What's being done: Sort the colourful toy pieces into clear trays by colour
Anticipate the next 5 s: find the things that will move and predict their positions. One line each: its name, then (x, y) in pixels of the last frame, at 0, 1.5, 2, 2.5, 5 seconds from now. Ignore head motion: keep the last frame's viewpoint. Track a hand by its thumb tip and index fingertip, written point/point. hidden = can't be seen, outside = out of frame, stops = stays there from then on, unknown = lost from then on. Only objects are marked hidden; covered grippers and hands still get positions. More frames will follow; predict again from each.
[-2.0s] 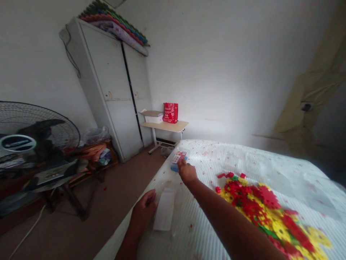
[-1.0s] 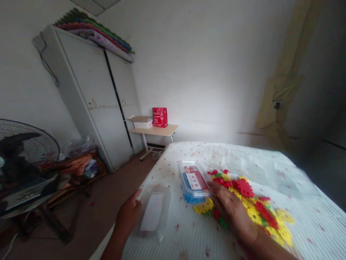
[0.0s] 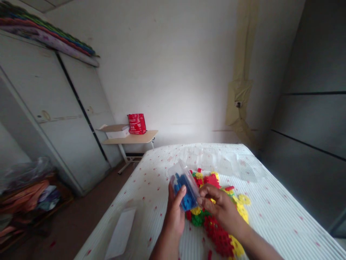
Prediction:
clear plastic tray: (182, 191) (201, 185) (197, 179) (187, 168) hidden
clear lid with label: (190, 182) (222, 176) (223, 176) (221, 176) (238, 176)
left hand: (184, 185)/(177, 175) (202, 181)/(188, 166) (200, 178)/(184, 163) (191, 174)/(171, 158) unknown
right hand: (199, 198)/(202, 202) (229, 175)/(238, 181) (230, 174)/(236, 181) (227, 172)/(234, 179) (249, 168)/(251, 175)

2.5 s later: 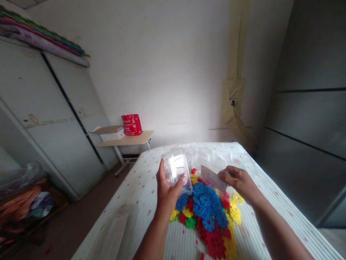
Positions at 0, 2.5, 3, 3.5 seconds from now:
clear plastic tray: (177, 172) hidden (167, 159) (166, 163)
clear lid with label: (213, 178) (231, 177) (227, 177) (223, 176)
right hand: (219, 174)/(225, 180) (240, 169)/(243, 175) unknown

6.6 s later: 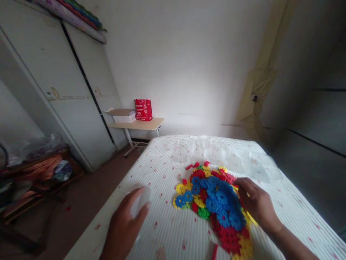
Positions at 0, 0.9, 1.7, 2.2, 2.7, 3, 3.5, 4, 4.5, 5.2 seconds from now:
pile of colourful toy pieces: (217, 202) (216, 205) (216, 207) (214, 207) (213, 206) (214, 207) (213, 209) (210, 207) (209, 210) (208, 211)
left hand: (145, 205)/(143, 190) (208, 223)/(204, 182) (212, 210)/(209, 183) (207, 200)/(202, 183) (205, 192)/(197, 179) (207, 201)/(198, 177) (193, 185)/(195, 179) (196, 188)/(201, 189) (189, 172)/(186, 170) (201, 178)/(195, 168)
right hand: (239, 188)/(234, 186) (225, 210)/(228, 181) (226, 199)/(229, 176) (226, 190)/(226, 172) (224, 187)/(225, 168) (224, 190)/(225, 168) (220, 198)/(219, 171) (219, 233)/(209, 191) (225, 177)/(226, 172) (208, 186)/(209, 173)

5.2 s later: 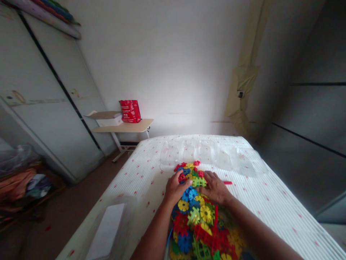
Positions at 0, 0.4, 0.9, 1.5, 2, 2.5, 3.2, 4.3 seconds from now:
pile of colourful toy pieces: (199, 214) (197, 214) (195, 214) (202, 216) (208, 219) (207, 220) (198, 211) (196, 211)
left hand: (190, 180)/(184, 170) (190, 183)/(184, 170) (189, 181)/(187, 168) (194, 178)/(193, 169) (207, 199)/(206, 187) (205, 207)/(210, 205) (181, 174)/(182, 167) (186, 177)/(185, 173)
right hand: (197, 188)/(198, 174) (197, 195)/(196, 174) (200, 188)/(198, 172) (210, 194)/(206, 175) (221, 210)/(214, 184) (229, 221)/(218, 198) (200, 174)/(196, 168) (193, 185)/(186, 177)

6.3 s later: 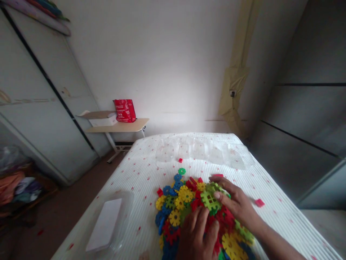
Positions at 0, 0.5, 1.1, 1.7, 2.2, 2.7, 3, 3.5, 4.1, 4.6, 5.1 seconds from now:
clear plastic tray: (165, 152) (165, 152) (165, 152) (165, 152) (165, 152) (165, 152) (165, 152) (165, 152) (165, 152) (165, 152) (162, 159)
pile of colourful toy pieces: (199, 215) (201, 218) (202, 218) (203, 212) (203, 214) (201, 207) (198, 206) (195, 208) (193, 206) stops
clear plastic tray: (183, 149) (183, 149) (183, 149) (183, 149) (183, 149) (183, 149) (183, 149) (183, 149) (183, 149) (183, 149) (181, 158)
left hand: (221, 243)/(215, 224) outside/(187, 240) outside/(185, 219) (212, 246)/(211, 216) (184, 173)/(186, 171) (188, 171)/(189, 165) (186, 172)/(188, 165) (178, 188)/(184, 180) (168, 183)/(179, 180) (169, 162)/(175, 154) (167, 170)/(174, 162)
right hand: (216, 192)/(211, 187) (233, 210)/(226, 204) (235, 254)/(229, 221) (227, 199)/(223, 181) (240, 191)/(238, 181) (213, 175)/(210, 169) (210, 179)/(206, 170) (197, 188)/(191, 179) (198, 158)/(190, 151) (194, 159)/(189, 157) (196, 165)/(188, 160)

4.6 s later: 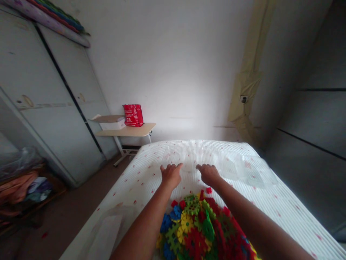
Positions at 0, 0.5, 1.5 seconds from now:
clear plastic tray: (171, 161) (168, 169) (169, 168)
clear plastic tray: (189, 160) (188, 169) (189, 169)
clear plastic tray: (207, 160) (208, 167) (209, 169)
left hand: (176, 173)/(182, 165) (173, 184)/(181, 174) (173, 186)/(182, 181)
right hand: (204, 172)/(198, 169) (207, 180)/(197, 172) (248, 185)/(238, 181)

